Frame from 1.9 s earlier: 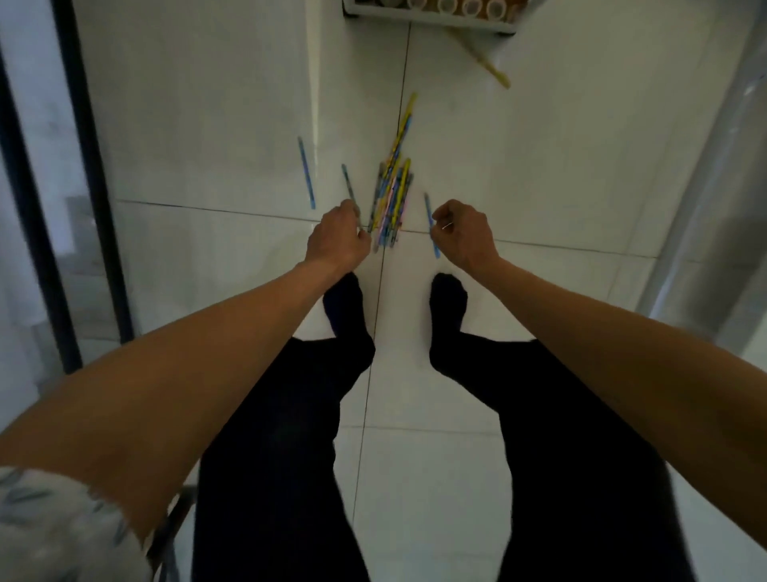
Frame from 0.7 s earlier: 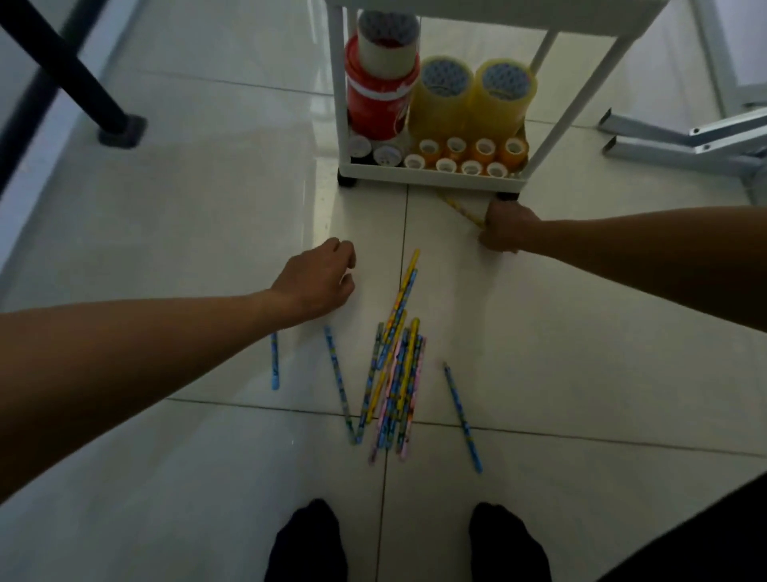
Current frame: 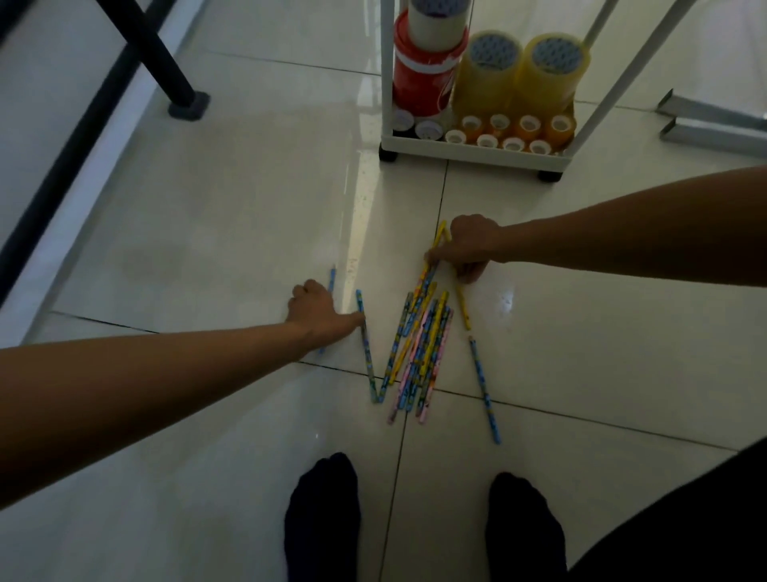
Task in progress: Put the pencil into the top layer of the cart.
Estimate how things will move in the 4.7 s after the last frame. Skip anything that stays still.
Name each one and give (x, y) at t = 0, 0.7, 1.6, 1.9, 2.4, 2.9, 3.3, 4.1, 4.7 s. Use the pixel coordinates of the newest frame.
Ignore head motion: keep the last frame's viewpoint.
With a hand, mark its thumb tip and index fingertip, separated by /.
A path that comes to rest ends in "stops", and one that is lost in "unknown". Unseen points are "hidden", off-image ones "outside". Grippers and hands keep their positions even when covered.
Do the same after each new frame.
bunch of colorful pencils: (419, 348) (438, 348) (439, 322) (438, 318) (455, 323) (460, 362) (446, 344) (428, 309) (423, 293)
left hand: (365, 317)/(314, 290) (459, 355)/(387, 309) (416, 375)/(404, 357) (400, 334)/(400, 321) (399, 316)/(390, 300) (450, 343)/(439, 351) (414, 330)/(406, 338) (413, 278)/(402, 293) (419, 232)/(428, 258)
right hand: (421, 256)/(453, 271) (404, 280)/(420, 281) (430, 263)/(443, 271) (417, 273)/(434, 268) (450, 228)/(467, 216) (477, 393)/(509, 379) (446, 356)/(469, 340) (442, 314)/(457, 303) (429, 250)/(414, 258)

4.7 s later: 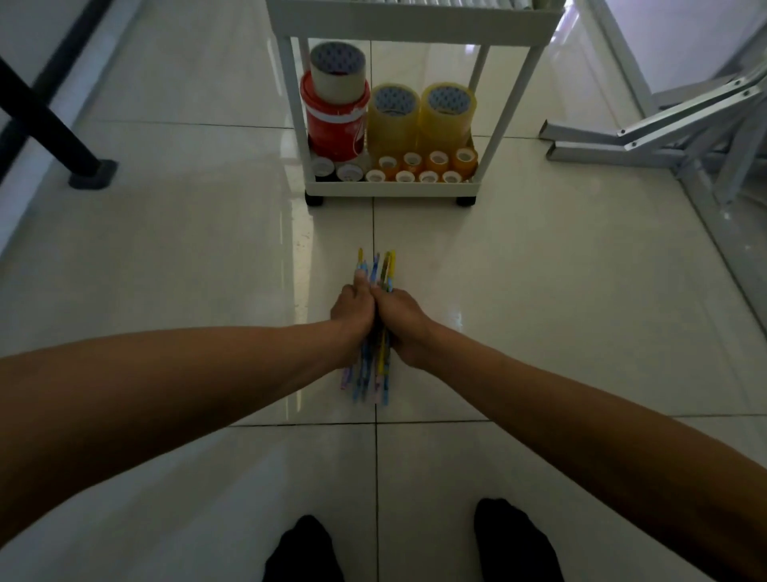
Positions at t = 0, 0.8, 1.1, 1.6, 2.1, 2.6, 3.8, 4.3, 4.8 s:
bunch of colorful pencils: (373, 326) (374, 321) (399, 285) (412, 258) (405, 263) (405, 262) (412, 224) hidden hidden
left hand: (357, 267)/(371, 291) (366, 281)/(374, 285) (346, 242)/(379, 270) (436, 276)/(401, 238) (435, 273)/(413, 260) (402, 226)/(405, 266) (410, 201)/(406, 219) unknown
right hand: (369, 284)/(357, 293) (359, 272)/(347, 290) (365, 260)/(372, 275) (397, 254)/(394, 254) (401, 271)/(391, 273) (380, 272)/(378, 278) (398, 229)/(393, 230) unknown

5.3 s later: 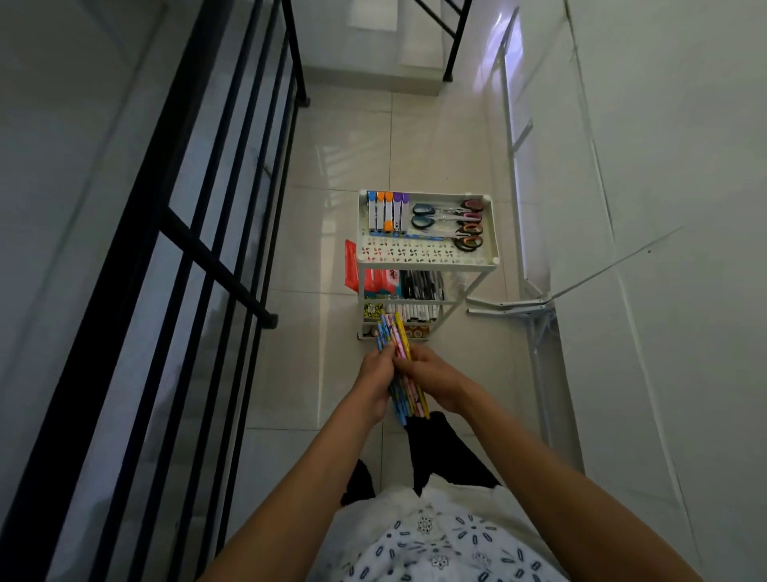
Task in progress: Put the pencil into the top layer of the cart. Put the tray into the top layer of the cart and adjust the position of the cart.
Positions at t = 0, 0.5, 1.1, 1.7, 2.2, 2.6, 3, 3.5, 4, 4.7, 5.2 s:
bunch of colorful pencils: (403, 366) (430, 273) (414, 239) (414, 252) (414, 247) (415, 250) (413, 249) (414, 242) (414, 242) (409, 240) (405, 230)
white tiered rolling cart: (419, 258) (419, 258) (419, 258) (419, 258) (419, 258) (419, 258) (419, 258) (419, 258) (428, 227) (425, 226) (424, 218)
left hand: (389, 344)/(402, 344) (422, 257)/(429, 256) (382, 238)/(377, 239) (404, 252)/(405, 239) (416, 264)/(404, 243) (422, 271)/(404, 245) (420, 274)/(416, 252) (398, 237)/(392, 231) (377, 231)/(365, 259) (358, 222)/(374, 260) (359, 211)/(373, 248)
right hand: (391, 359)/(381, 349) (425, 268)/(424, 274) (423, 245)/(416, 232) (423, 239)/(416, 233) (437, 244)/(434, 242) (448, 253)/(450, 246) (448, 244)/(448, 243) (466, 229)/(470, 233) (487, 228)/(476, 256) (494, 218)/(474, 253) (492, 213)/(471, 248)

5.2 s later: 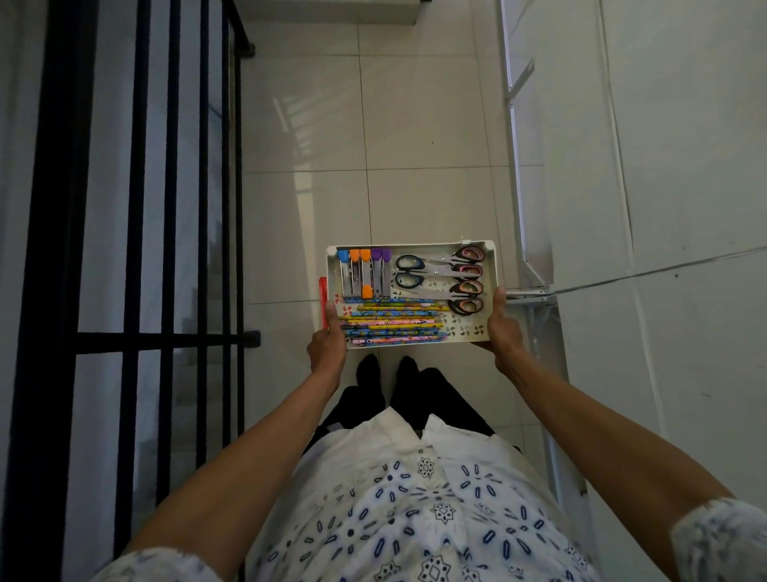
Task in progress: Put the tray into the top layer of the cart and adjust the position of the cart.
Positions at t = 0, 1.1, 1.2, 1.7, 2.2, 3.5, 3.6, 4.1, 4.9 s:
bunch of colorful pencils: (392, 322) (388, 210) (387, 198) (377, 137) (376, 75) outside outside outside outside
white tiered rolling cart: (413, 295) (403, 189) (400, 179) (393, 120) (391, 62) outside outside outside outside
left hand: (331, 304)/(354, 336) (327, 189)/(351, 227) (325, 178)/(350, 218) (320, 111)/(345, 148) (320, 41)/(344, 83) outside outside outside outside
right hand: (499, 288)/(473, 320) (488, 168)/(465, 212) (486, 156)/(464, 200) (471, 92)/(451, 142) (468, 28)/(449, 86) outside outside outside outside

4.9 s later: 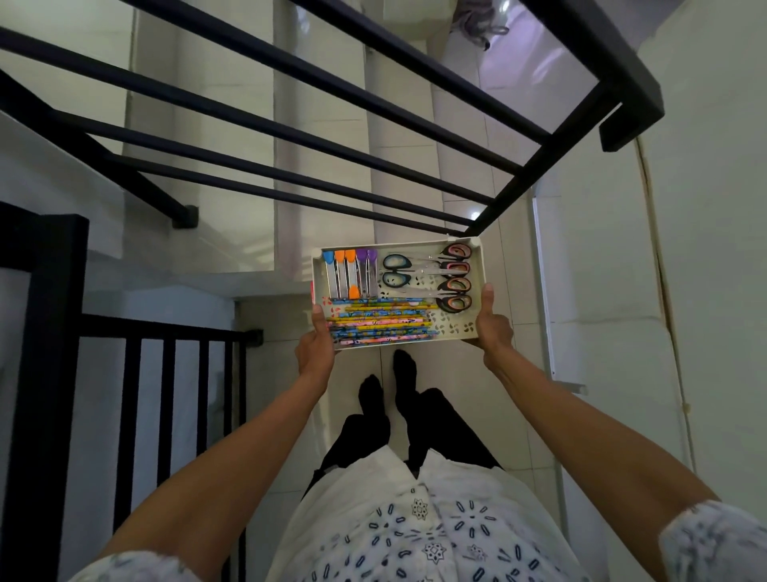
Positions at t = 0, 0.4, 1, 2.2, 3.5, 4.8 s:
left hand: (319, 308)/(349, 335) (325, 293)/(352, 318) (322, 312)/(338, 334) (363, 393)/(355, 391) (348, 338)/(340, 329) (352, 339)/(348, 340)
right hand: (487, 286)/(464, 320) (490, 271)/(462, 304) (491, 287)/(468, 318) (464, 378)/(467, 366) (430, 329)/(434, 323) (423, 337)/(425, 331)

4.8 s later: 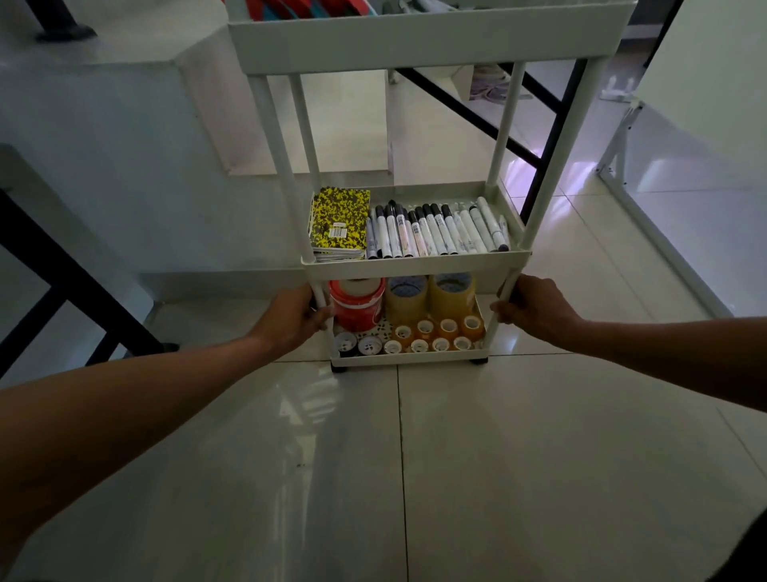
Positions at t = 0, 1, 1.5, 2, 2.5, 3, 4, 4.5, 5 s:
white tiered rolling cart: (413, 204) (412, 209) (410, 211) (409, 210) (413, 217) (409, 228) (376, 241) (391, 237) (405, 229)
left hand: (332, 309)/(323, 310) (329, 315)/(325, 307) (326, 315)/(321, 305) (322, 320)/(322, 313) (326, 329)/(314, 324) (311, 367)/(307, 359) (279, 354)/(282, 348) (294, 344)/(293, 337) (333, 348)/(329, 347)
right hand: (496, 306)/(498, 296) (489, 318)/(491, 310) (493, 319)/(496, 314) (480, 317)/(487, 324) (465, 332)/(479, 354) (382, 357)/(383, 361) (324, 337)/(328, 327) (324, 335)/(328, 327) (398, 337)/(403, 340)

